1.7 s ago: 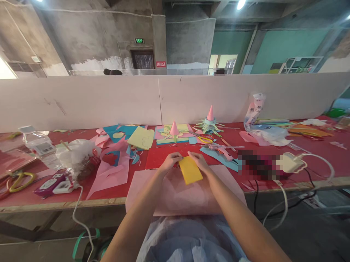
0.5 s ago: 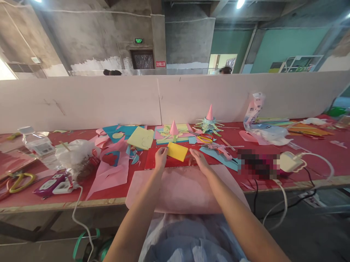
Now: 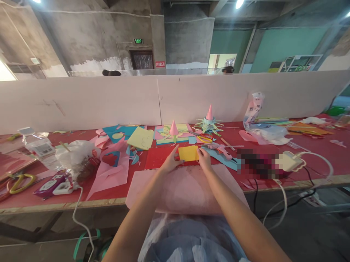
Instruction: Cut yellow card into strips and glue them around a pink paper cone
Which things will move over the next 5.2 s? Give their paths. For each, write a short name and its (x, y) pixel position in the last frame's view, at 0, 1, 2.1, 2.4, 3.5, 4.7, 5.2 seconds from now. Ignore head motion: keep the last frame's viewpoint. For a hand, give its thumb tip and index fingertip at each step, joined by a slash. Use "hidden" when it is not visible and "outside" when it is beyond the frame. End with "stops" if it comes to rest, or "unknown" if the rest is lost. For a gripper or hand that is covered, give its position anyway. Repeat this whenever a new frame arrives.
left hand: (186, 161)/(180, 147) (185, 159)/(185, 152) (184, 157)/(179, 159) (183, 155)/(179, 157) (180, 154)/(179, 154) (175, 153)/(177, 153) (178, 153)/(178, 152)
right hand: (197, 148)/(195, 149) (198, 148)/(195, 149) (187, 154)/(183, 154) (186, 157)/(184, 153) (188, 154)/(187, 149) (190, 152)/(189, 153) (191, 151)/(192, 155)

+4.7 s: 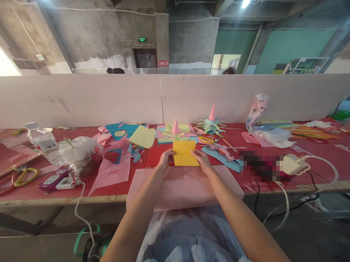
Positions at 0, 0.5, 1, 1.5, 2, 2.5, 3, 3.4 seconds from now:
right hand: (192, 152)/(191, 153) (193, 151)/(194, 155) (193, 151)/(194, 155) (193, 152)/(192, 154) (192, 152)/(192, 155) (196, 156)/(190, 156) (194, 150)/(193, 148) (202, 150)/(200, 149)

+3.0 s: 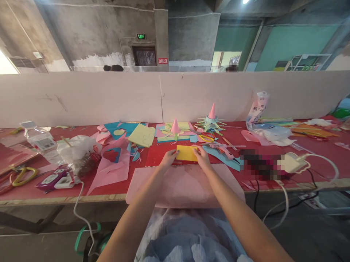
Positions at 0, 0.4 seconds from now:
right hand: (194, 149)/(192, 147) (201, 148)/(199, 147)

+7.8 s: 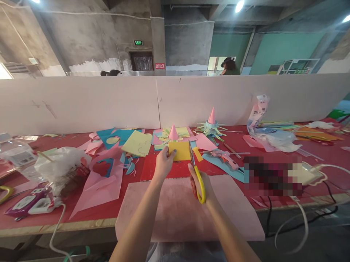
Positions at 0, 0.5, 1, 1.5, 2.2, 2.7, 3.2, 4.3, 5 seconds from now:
folded yellow card: (179, 151) (162, 152) (169, 154) (169, 154) (183, 160) (186, 156) (184, 161) (181, 157) (184, 163)
scissors with yellow and red handles: (196, 177) (185, 173) (194, 183) stops
narrow yellow card offcut: (197, 154) (197, 154) (200, 150) (200, 145) (256, 197) stops
left hand: (176, 150)/(174, 152) (160, 153)/(159, 155) (167, 155)/(165, 158) (167, 155)/(166, 157) (180, 158)/(180, 160) (177, 158)/(178, 153) (178, 161)/(177, 149) (175, 155)/(171, 163) (177, 157)/(176, 155)
right hand: (189, 165)/(192, 180) (189, 171)/(194, 174) (201, 157)/(203, 156) (203, 149)/(201, 151) (192, 156)/(190, 158) (195, 153)/(195, 156) (191, 157)/(190, 160) (186, 157)/(186, 157) (189, 161)/(186, 158)

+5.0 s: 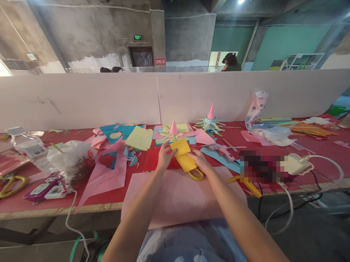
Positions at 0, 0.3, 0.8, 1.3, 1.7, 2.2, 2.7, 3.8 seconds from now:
folded yellow card: (183, 155) (175, 151) (177, 154) (167, 149) (170, 148) stops
left hand: (177, 150)/(176, 148) (157, 144)/(159, 147) (157, 144)/(158, 145) (154, 144)/(152, 144) (155, 143)/(155, 143) (156, 144)/(154, 144) (153, 146)/(151, 146) (154, 144)/(153, 143)

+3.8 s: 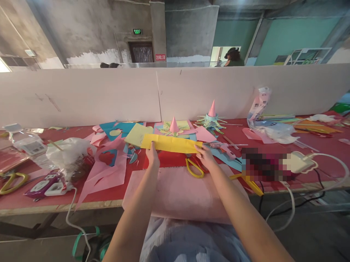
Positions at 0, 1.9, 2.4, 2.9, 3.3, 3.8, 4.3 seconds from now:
folded yellow card: (172, 144) (162, 143) (167, 144) (152, 144) stops
left hand: (154, 141)/(153, 141) (178, 147)/(178, 150) (184, 150)/(183, 148) (172, 143)/(170, 141) (171, 141)/(170, 141) (174, 142)/(172, 141) (173, 142)/(172, 141)

